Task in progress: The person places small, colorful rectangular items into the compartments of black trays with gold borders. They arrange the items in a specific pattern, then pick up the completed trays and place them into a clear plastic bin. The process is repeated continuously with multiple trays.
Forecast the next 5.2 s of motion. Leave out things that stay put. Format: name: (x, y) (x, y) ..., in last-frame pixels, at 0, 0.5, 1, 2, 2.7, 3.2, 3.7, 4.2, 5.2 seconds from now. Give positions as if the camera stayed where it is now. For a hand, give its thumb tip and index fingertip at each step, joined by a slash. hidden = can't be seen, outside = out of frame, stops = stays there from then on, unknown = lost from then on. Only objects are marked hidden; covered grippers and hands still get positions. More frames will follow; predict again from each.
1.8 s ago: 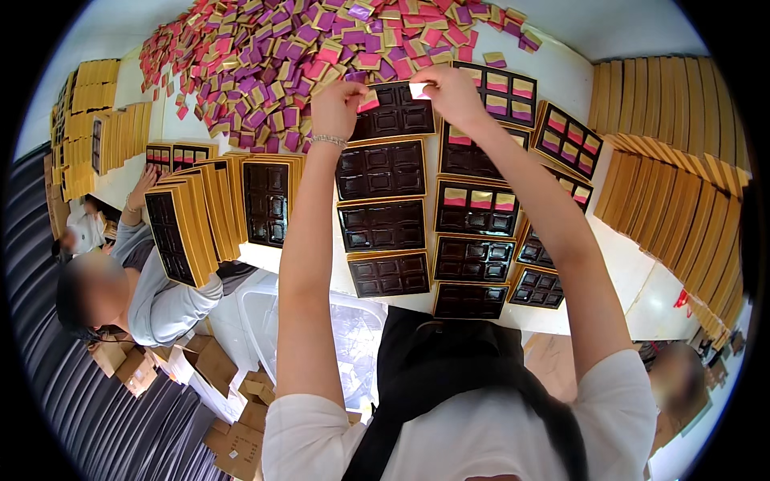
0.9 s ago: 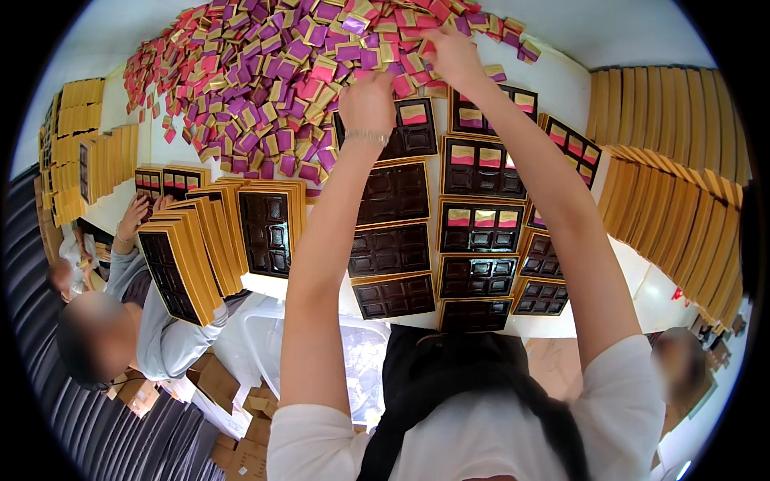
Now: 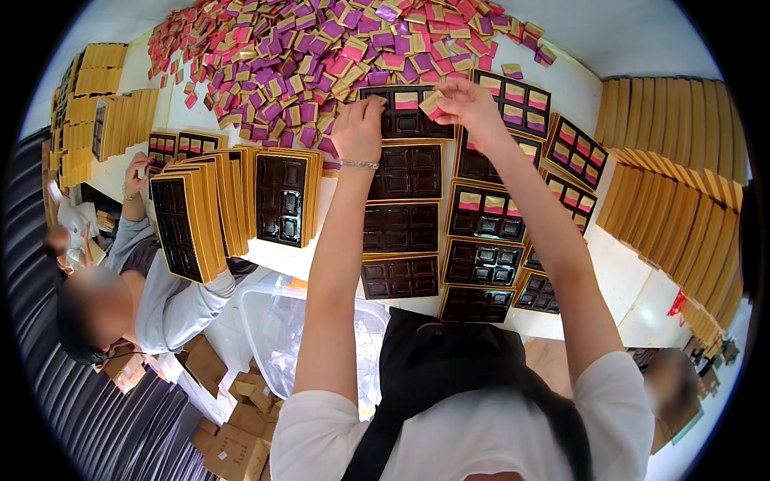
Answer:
pink and gold packet: (433, 106) (427, 158) stops
pink and gold packet: hidden hidden hidden (452, 70) (398, 161) (397, 160) (392, 163) (399, 163) (399, 163)
pink and gold packet: hidden hidden hidden (415, 83) (381, 165) (373, 155) hidden hidden (371, 164)
left hand: (382, 108)/(377, 100) (378, 127)/(384, 107) (410, 88)/(412, 73) (411, 82)/(408, 91) (387, 147)/(390, 145) (368, 172)/(373, 147) (377, 173)/(367, 150) (396, 183)/(376, 147) (363, 209)/(356, 188)
right hand: (437, 99)/(434, 90) (430, 159)/(432, 151) (438, 147)/(435, 136) (461, 66)/(451, 57) (408, 156)/(395, 149) (416, 186)/(404, 163) (400, 191)/(400, 161) (402, 196)/(405, 160) (405, 196)/(409, 159)

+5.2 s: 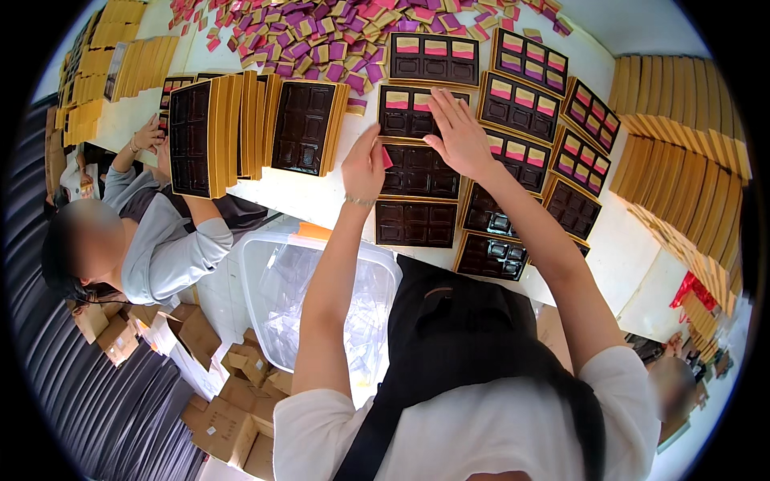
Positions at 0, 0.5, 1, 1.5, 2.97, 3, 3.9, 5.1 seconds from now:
purple and gold packet: hidden hidden hidden hidden hidden hidden (534, 32) (541, 129)
left hand: (383, 147)/(377, 126) (371, 158)/(368, 147) (399, 163)/(405, 157) (402, 190)/(394, 157) (415, 146)/(417, 141) (415, 155)/(417, 151) (421, 193)/(419, 162) (501, 51)/(515, 53)
right hand: (426, 137)/(432, 100) (428, 167)/(429, 138) (443, 133)/(451, 104) (459, 100)/(468, 75) (452, 155)/(451, 148) (446, 166)/(445, 158) (437, 195)/(443, 165) (541, 131)/(543, 126)

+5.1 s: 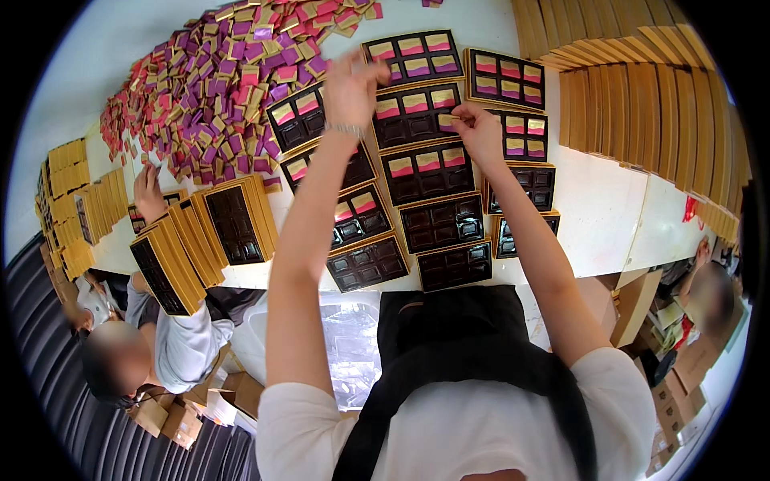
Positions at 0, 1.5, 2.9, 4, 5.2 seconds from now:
purple and gold packet: (449, 123) (446, 107) stops
purple and gold packet: hidden (425, 1) (439, 168) (452, 174) (461, 159)
purple and gold packet: hidden hidden (388, 131) (416, 177) (435, 164)
left hand: (364, 69)/(379, 63) (414, 105)/(417, 75) (393, 133)/(376, 139) (442, 217)/(427, 181) (382, 18)/(374, 0)
right hand: (453, 121)/(455, 114) (428, 10)/outside (453, 174)/(443, 157) (448, 214)/(450, 182) outside

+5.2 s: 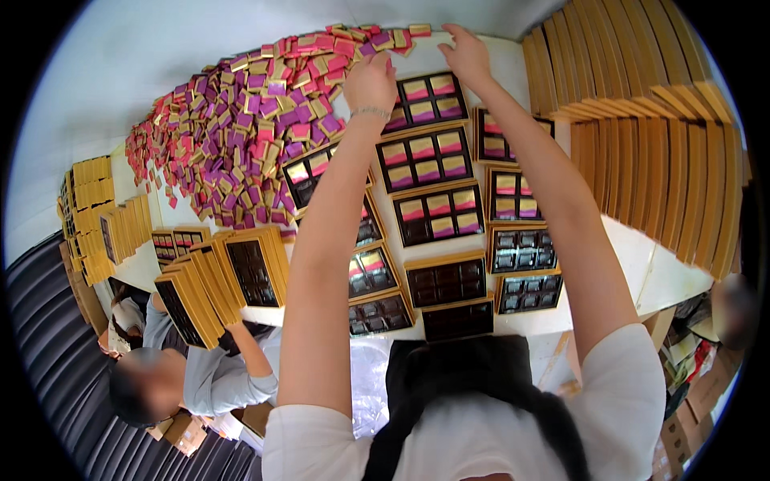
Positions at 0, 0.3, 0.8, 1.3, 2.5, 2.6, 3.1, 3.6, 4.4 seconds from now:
pink and gold packet: (420, 30) (407, 41) (407, 39) (451, 55) (465, 263) stops
bunch of pink and gold packets: hidden (396, 56) (405, 54) (418, 59) (423, 280) (429, 282) (479, 255) (498, 236) (499, 252)
pink and gold packet: hidden hidden hidden hidden hidden hidden (526, 247) (521, 230) hidden
left hand: (396, 75)/(388, 56) (395, 68)/(391, 44) (408, 64)/(396, 39) (421, 67)/(410, 43) (427, 276)/(418, 265) (432, 279)/(423, 267) (481, 252)/(476, 247) (493, 236)/(500, 231) (495, 235)/(500, 240)
right hand: (439, 45)/(445, 27) (406, 52)/(415, 43) (402, 38)/(408, 41) (454, 55)/(452, 49) (467, 279)/(469, 257) (471, 278)/(469, 258) (525, 254)/(527, 238) (527, 229)/(518, 218) (522, 239)/(524, 226)

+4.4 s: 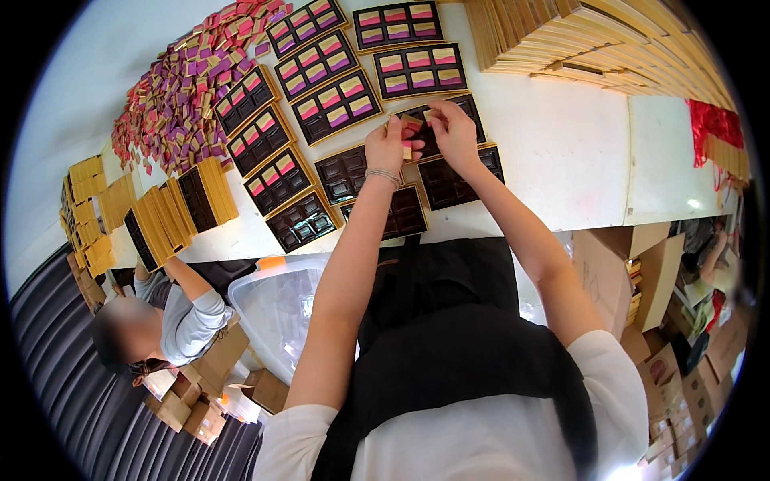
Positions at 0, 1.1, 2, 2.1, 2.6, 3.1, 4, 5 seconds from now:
bunch of pink and gold packets: (409, 135) (373, 127) (404, 167) (415, 164) (432, 174) (449, 185) (436, 173) (426, 168)
pink and gold packet: hidden hidden (436, 133) (446, 126) (460, 111) stops
left hand: (395, 115)/(411, 124) (378, 130)/(361, 136) (399, 138)/(399, 138) (402, 146)/(406, 139) (435, 175)/(444, 159) (435, 181)/(446, 183) (445, 219)/(442, 182) (270, 39)/(250, 15)
right hand: (433, 117)/(431, 103) (412, 163)/(411, 127) (444, 133)/(438, 125) (455, 130)/(449, 121) (469, 105)/(464, 94) (460, 152)/(455, 137) (482, 184)/(486, 160) (278, 3)/outside

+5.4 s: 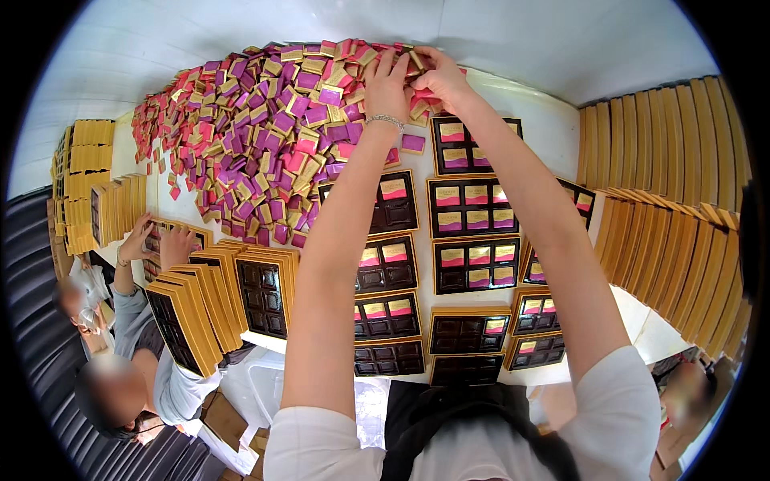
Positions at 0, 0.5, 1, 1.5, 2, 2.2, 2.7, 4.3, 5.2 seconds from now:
handful of pink and gold packets: hidden (380, 85) (361, 111) (357, 134) (381, 157) (384, 154) (396, 101) (483, 373) (501, 380)
handful of pink and gold packets: hidden hidden hidden hidden (405, 131) (398, 137) (513, 95) (516, 354) (553, 327)
left hand: (408, 89)/(408, 51) (382, 68)/(361, 55) (329, 87)/(348, 78) (332, 95)/(348, 103) (380, 177)/(379, 158) (383, 163)/(380, 152) (405, 83)/(402, 77) (497, 362)/(493, 362) (509, 367)/(520, 359)
right hand: (411, 80)/(410, 54) (413, 49)/(404, 51) (348, 81)/(352, 75) (425, 156)/(412, 120) (423, 157)/(415, 141) (408, 151)/(407, 141) (508, 81)/(504, 80) (505, 356)/(508, 349) (542, 334)/(546, 325)

